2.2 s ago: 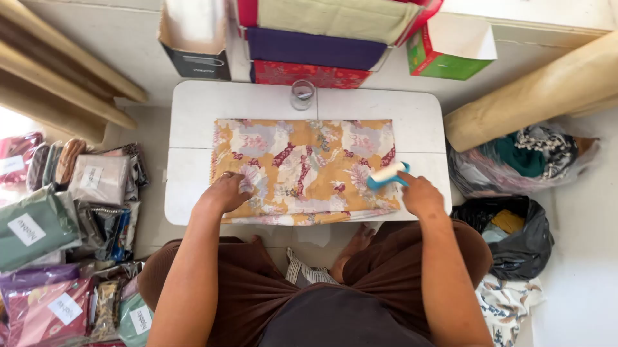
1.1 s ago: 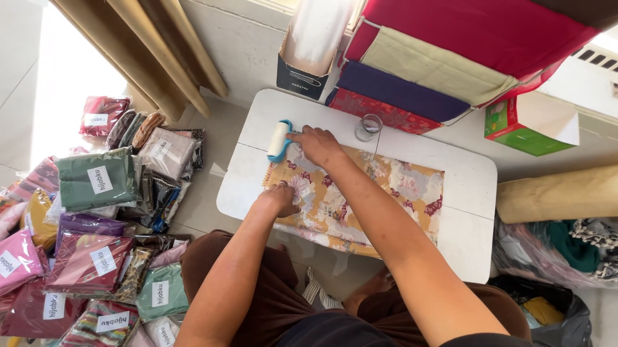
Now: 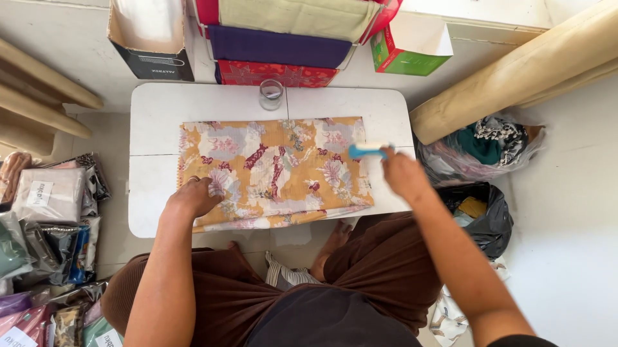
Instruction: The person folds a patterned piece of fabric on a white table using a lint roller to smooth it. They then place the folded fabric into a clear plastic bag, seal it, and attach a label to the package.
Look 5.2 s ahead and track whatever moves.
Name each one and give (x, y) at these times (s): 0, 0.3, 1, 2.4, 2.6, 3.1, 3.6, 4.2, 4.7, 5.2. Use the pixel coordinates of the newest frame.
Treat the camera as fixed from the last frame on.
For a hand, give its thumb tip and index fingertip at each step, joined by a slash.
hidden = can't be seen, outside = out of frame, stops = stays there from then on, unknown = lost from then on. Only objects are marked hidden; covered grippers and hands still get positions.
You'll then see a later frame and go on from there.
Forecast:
blue-handled lint roller: (371, 151) (362, 145) (360, 203) (428, 55) (428, 55) (428, 55) (428, 55) (428, 55) (428, 55) (423, 54)
left hand: (221, 198)/(210, 182) (221, 198)/(212, 185) (222, 199)/(213, 185) (205, 144)/(215, 124) (205, 137)/(211, 121) (193, 142)/(193, 137) (192, 217)/(198, 214) (209, 213)/(216, 182) (205, 197)/(204, 170) (212, 207)/(204, 177)
right hand: (382, 165)/(383, 155) (366, 161)/(369, 149) (365, 213)/(364, 202) (355, 123)/(343, 107) (350, 126)/(347, 122) (369, 129)/(367, 125) (373, 187)/(367, 186) (358, 192)/(344, 166) (370, 107)/(386, 100) (427, 69)/(432, 44)

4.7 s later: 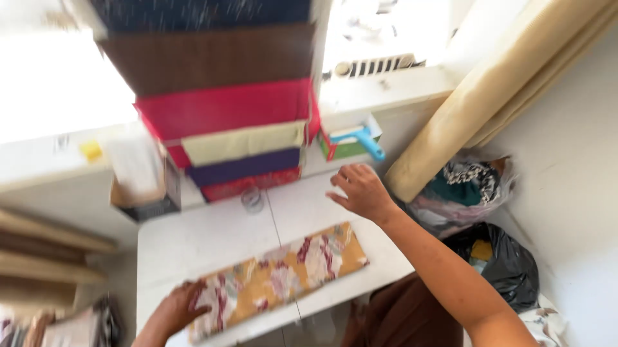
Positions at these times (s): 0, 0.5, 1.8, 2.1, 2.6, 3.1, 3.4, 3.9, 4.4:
blue-handled lint roller: (361, 138) (362, 138) (325, 265) (278, 289) (246, 293) (194, 304) (207, 300) (216, 286) (232, 280)
left hand: (210, 310)/(206, 283) (216, 319)/(206, 290) (220, 323)/(219, 316) (200, 316)/(195, 303) (186, 315)/(180, 302) (180, 312)/(174, 297) (182, 315)/(175, 299) (185, 316)/(180, 307) (208, 316)/(206, 303)
right hand: (325, 193)/(337, 184) (369, 149)/(366, 129) (342, 261)/(331, 258) (294, 292)/(282, 285) (263, 290)/(253, 287) (208, 300)/(194, 301) (226, 298)/(215, 296) (228, 287)/(220, 282) (250, 278)/(240, 274)

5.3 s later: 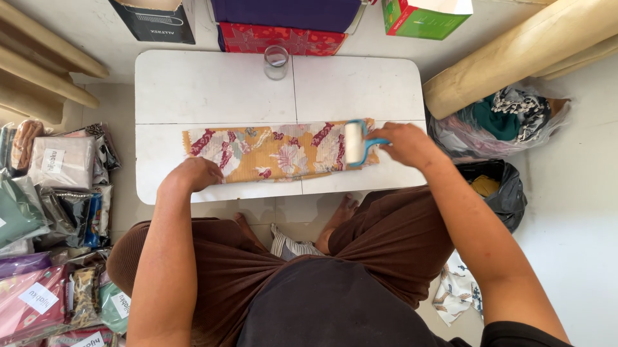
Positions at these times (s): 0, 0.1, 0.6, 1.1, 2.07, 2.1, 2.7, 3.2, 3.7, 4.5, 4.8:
blue-handled lint roller: (362, 143) (345, 149) (374, 155) (338, 158) (287, 176) (298, 174) (336, 147) (196, 154) (219, 152) (398, 139) (433, 46)
left hand: (218, 183)/(219, 178) (219, 189)/(221, 185) (217, 187)/(219, 185) (213, 165)/(208, 163) (195, 145)/(203, 134) (194, 145)/(206, 134) (198, 142)/(200, 148) (176, 139)/(175, 124) (196, 150)/(197, 141) (204, 174)/(208, 147) (211, 153)/(208, 135)
right hand: (381, 147)/(370, 139) (366, 152)/(355, 145) (395, 159)/(384, 151) (361, 157)/(349, 153) (313, 182)/(302, 173) (324, 180)/(313, 171) (357, 148)/(345, 141) (216, 158)/(203, 150) (242, 157)/(229, 147) (413, 145)/(404, 134) (434, 87)/(444, 47)

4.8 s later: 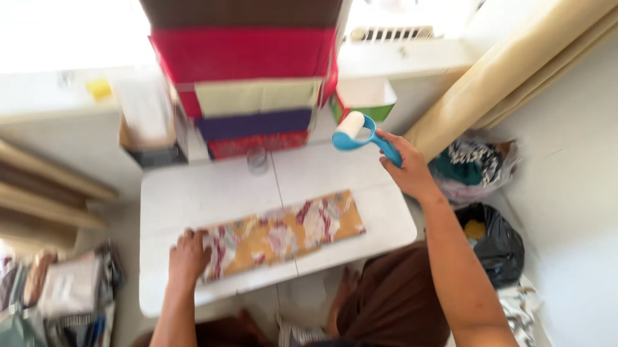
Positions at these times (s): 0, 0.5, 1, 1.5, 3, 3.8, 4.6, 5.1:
yellow floral patterned fabric: (280, 236) (280, 236) (281, 237) (273, 186) (275, 227) stops
blue-handled lint roller: (365, 135) (365, 108) (365, 108) (365, 108) (365, 108) (319, 216) (290, 236) (188, 268)
left hand: (209, 250)/(205, 234) (203, 241)/(210, 219) (207, 236)/(214, 218) (191, 216)/(192, 216) (222, 263)/(217, 244) (214, 270)/(208, 246) (205, 272)/(192, 248) (182, 261)/(171, 244)
right hand: (381, 160)/(377, 132) (361, 114)/(374, 82) (342, 201)/(335, 191) (359, 171)/(361, 170) (356, 116)/(382, 97) (340, 214)/(329, 210) (311, 232)/(300, 228) (207, 267)/(192, 264)

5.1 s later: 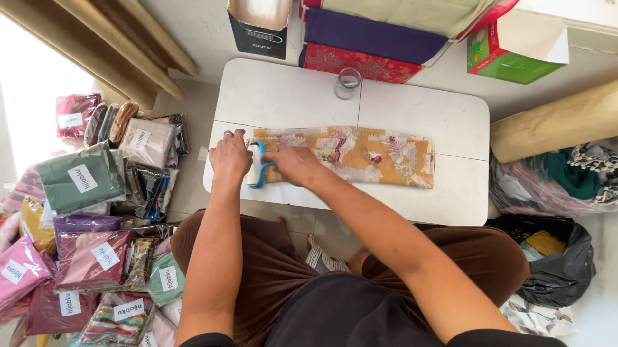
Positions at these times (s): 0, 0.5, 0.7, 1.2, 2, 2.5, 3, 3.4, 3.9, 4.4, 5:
blue-handled lint roller: (259, 164) (283, 149) (261, 149) (334, 151) (402, 144) (303, 128) (258, 122) (292, 148) (423, 157) (395, 162) (251, 163)
left hand: (249, 155)/(242, 134) (250, 150)/(249, 132) (251, 150)/(252, 129) (272, 171)/(268, 144) (277, 168)/(268, 145) (261, 157)/(248, 141) (245, 143)/(234, 135) (264, 151)/(262, 138) (262, 175)/(266, 157) (249, 158)/(252, 149) (242, 145)/(237, 131)
right hand: (273, 170)/(260, 162) (302, 153)/(287, 144) (275, 153)/(264, 144) (356, 156)/(346, 148) (423, 149)/(415, 140) (322, 130)/(311, 125) (274, 128)/(264, 120) (310, 149)/(298, 145) (443, 161)/(435, 154) (412, 164)/(404, 158) (266, 167)/(259, 161)

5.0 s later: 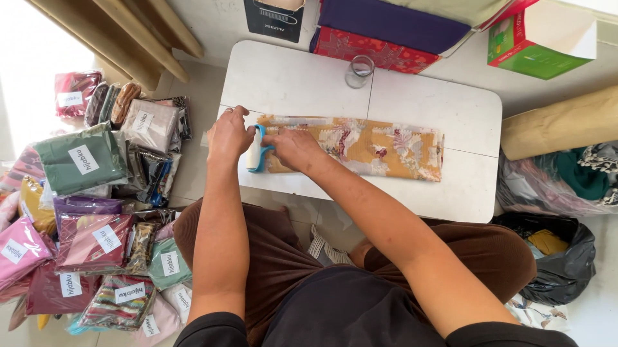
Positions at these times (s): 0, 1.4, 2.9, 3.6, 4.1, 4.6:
yellow floral patterned fabric: (348, 147) (348, 147) (348, 147) (344, 150) (357, 152) (361, 156)
blue-handled lint roller: (259, 148) (426, 160) (548, 59) (541, 55) stops
left hand: (250, 129)/(245, 115) (280, 146)/(279, 130) (286, 148)/(286, 134) (315, 158)/(311, 134) (396, 157)/(379, 128) (344, 129)/(374, 138)
right hand: (274, 153)/(267, 147) (454, 169)/(444, 158) (554, 64)/(608, 41) (424, 148)/(434, 150) (445, 141)/(448, 141) (377, 151)/(384, 128)

